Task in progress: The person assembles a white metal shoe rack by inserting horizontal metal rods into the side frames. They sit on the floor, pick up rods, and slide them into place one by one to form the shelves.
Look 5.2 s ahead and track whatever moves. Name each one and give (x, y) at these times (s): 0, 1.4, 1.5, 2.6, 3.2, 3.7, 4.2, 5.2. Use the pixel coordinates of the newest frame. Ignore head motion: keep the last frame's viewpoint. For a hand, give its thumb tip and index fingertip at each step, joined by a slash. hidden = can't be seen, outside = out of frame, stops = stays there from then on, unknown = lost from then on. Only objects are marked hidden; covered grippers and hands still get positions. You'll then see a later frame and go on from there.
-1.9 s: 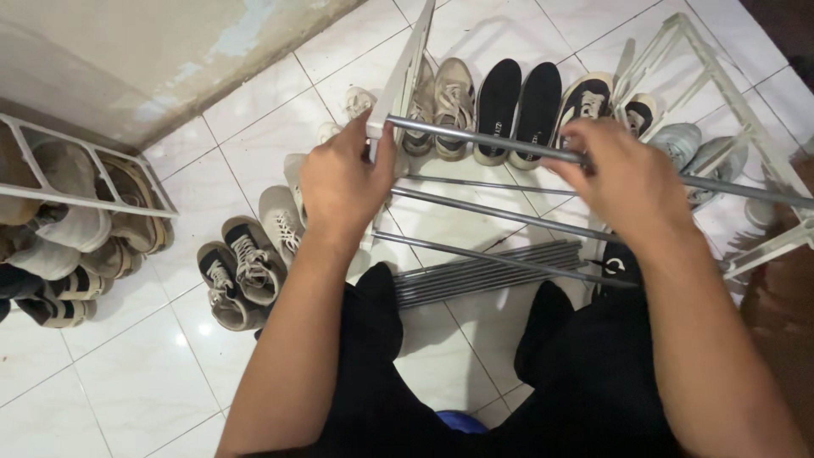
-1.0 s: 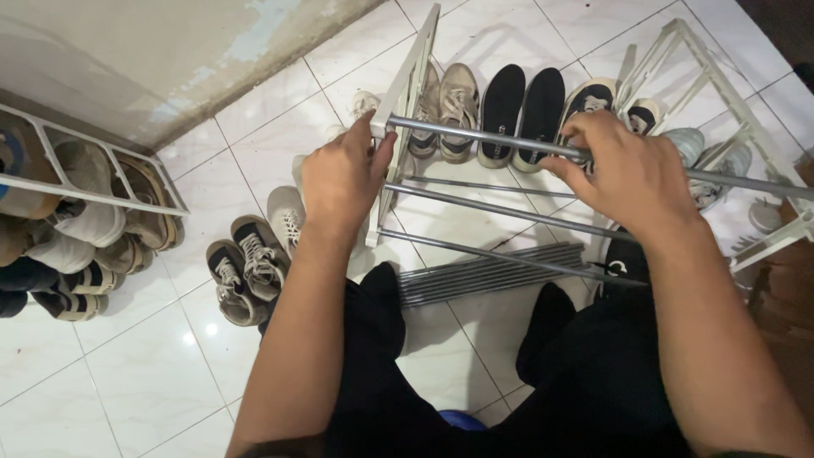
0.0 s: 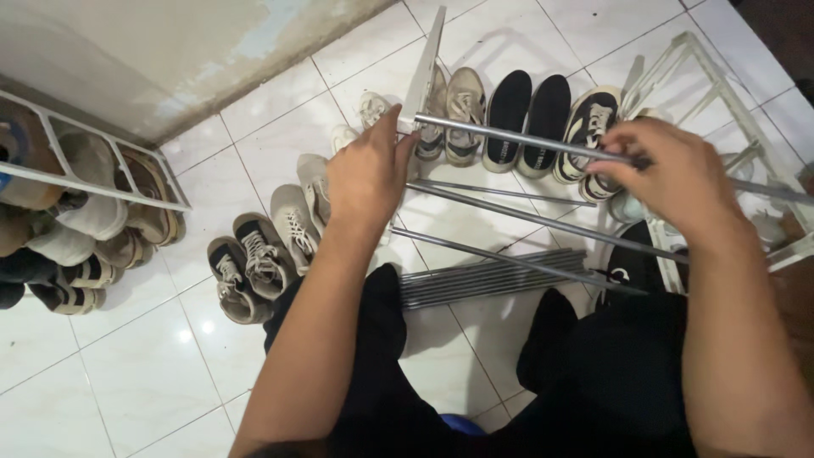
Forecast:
white shoe rack with metal rods: (553, 197) (569, 205) (571, 206) (534, 215) (558, 223) (563, 230) (533, 225) (536, 228)
grey metal rod: (617, 158) (583, 142) (587, 142) (533, 186) (559, 203) (564, 224) (568, 240) (557, 240)
left hand: (417, 134)/(398, 106) (378, 113)/(355, 98) (378, 113)/(356, 96) (547, 200)/(516, 182) (558, 221)/(527, 207) (567, 246)/(534, 236) (742, 188)/(757, 152) (720, 195)/(719, 171)
right hand: (590, 171)/(606, 147) (757, 194)/outside (786, 191)/outside (717, 153)/(729, 131) (761, 154)/(776, 143) (737, 170)/(778, 162) (750, 182)/(769, 154) (724, 183)/(755, 157)

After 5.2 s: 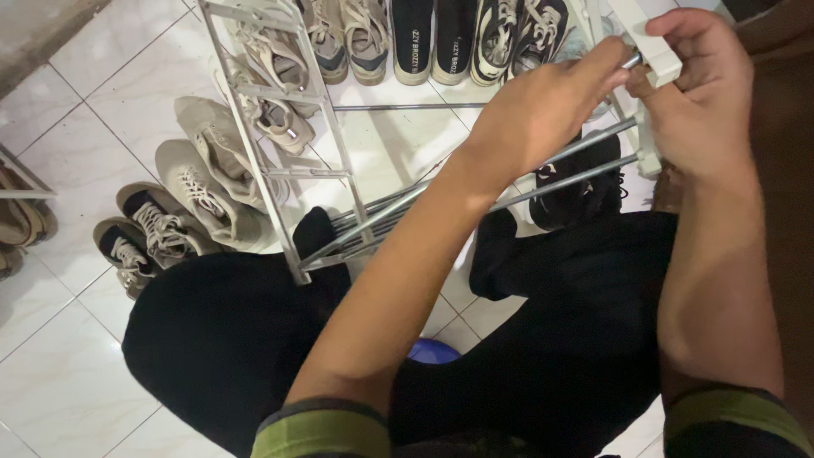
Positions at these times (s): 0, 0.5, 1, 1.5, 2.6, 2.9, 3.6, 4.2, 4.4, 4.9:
white shoe rack with metal rods: (452, 153) (438, 155) (448, 149) (436, 141) (424, 105) (413, 98) (419, 111) (403, 137) (398, 132) (409, 103)
grey metal rod: (473, 162) (445, 160) (459, 157) (447, 166) (438, 131) (425, 130) (427, 135) (414, 148) (413, 146) (424, 122)
left hand: (622, 79)/(619, 54) (575, 96)/(573, 60) (356, 238)/(274, 195) (289, 200)/(244, 170) (222, 156)/(197, 117) (205, 161)/(180, 135) (236, 165)/(188, 123) (250, 174)/(227, 146) (240, 172)/(218, 143) (245, 159)/(205, 126)
right hand: (625, 68)/(651, 33) (581, 87)/(610, 48) (587, 75)/(623, 42) (597, 82)/(609, 89) (606, 74)/(634, 47) (604, 78)/(626, 46) (567, 75)/(628, 5) (513, 126)/(558, 107) (514, 121)/(556, 98) (536, 104)/(579, 88)

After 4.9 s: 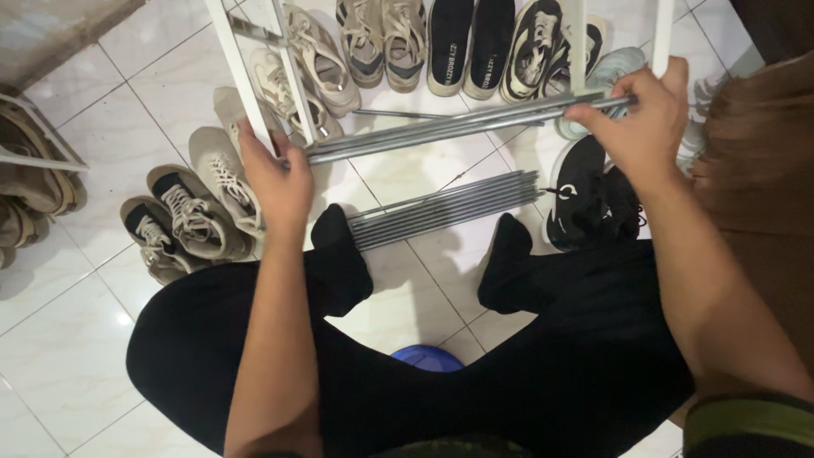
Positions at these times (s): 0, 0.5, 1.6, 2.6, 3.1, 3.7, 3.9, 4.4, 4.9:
white shoe rack with metal rods: (452, 108) (427, 108) (443, 117) (452, 128) (443, 132) (442, 136) (440, 133) (434, 136) (433, 132)
grey metal rod: (464, 129) (447, 149) (451, 163) (456, 173) (445, 173) (446, 175) (443, 171) (439, 172) (434, 168)
left hand: (287, 146)/(254, 111) (252, 142)/(261, 150) (333, 184)/(324, 176) (350, 183)/(344, 176) (345, 184)/(340, 185) (348, 189)/(341, 196) (347, 188)/(341, 185) (346, 187)/(343, 187) (358, 193)/(347, 185)
right hand: (574, 122)/(618, 110) (603, 91)/(623, 65) (583, 129)/(588, 123) (569, 143)/(570, 139) (554, 163)/(554, 159) (550, 154)/(550, 149) (540, 144)/(542, 140) (529, 149)/(532, 144) (505, 176)/(519, 175)

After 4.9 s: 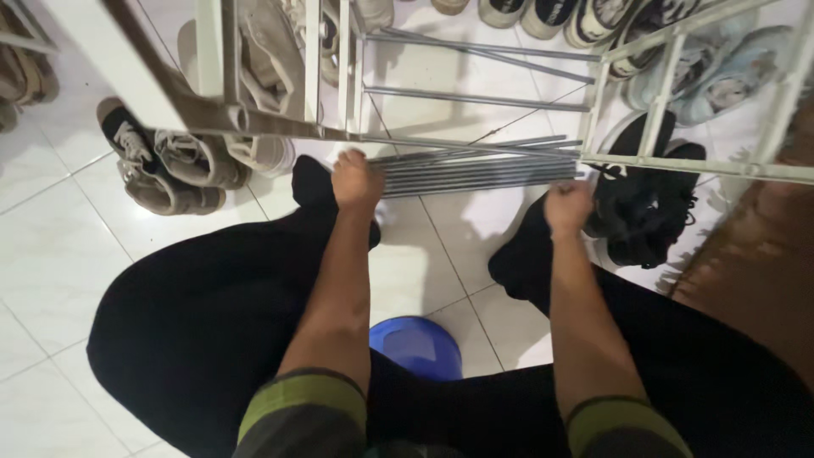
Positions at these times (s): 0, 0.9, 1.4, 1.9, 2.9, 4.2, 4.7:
white shoe rack with metal rods: (476, 99) (476, 99) (476, 99) (476, 99) (476, 99) (470, 134) (471, 134)
grey metal rod: (468, 146) (468, 146) (468, 146) (468, 146) (468, 146) (460, 191) (465, 188)
grey metal rod: hidden hidden hidden hidden (455, 183) (528, 182) (525, 187)
bundle of grey metal rods: (473, 173) (463, 189) (463, 195) (454, 206) (442, 217) stops
left hand: (374, 169)/(361, 159) (359, 206)/(366, 188) (354, 208)/(356, 188) (359, 212)/(359, 189) (391, 187)/(392, 180) (334, 154)/(319, 128) (341, 146)/(323, 120)
right hand: (552, 173)/(570, 173) (491, 210)/(498, 167) (494, 203)/(491, 168) (467, 213)/(457, 189) (473, 192)/(478, 178) (525, 189)/(513, 160) (478, 186)/(489, 173)

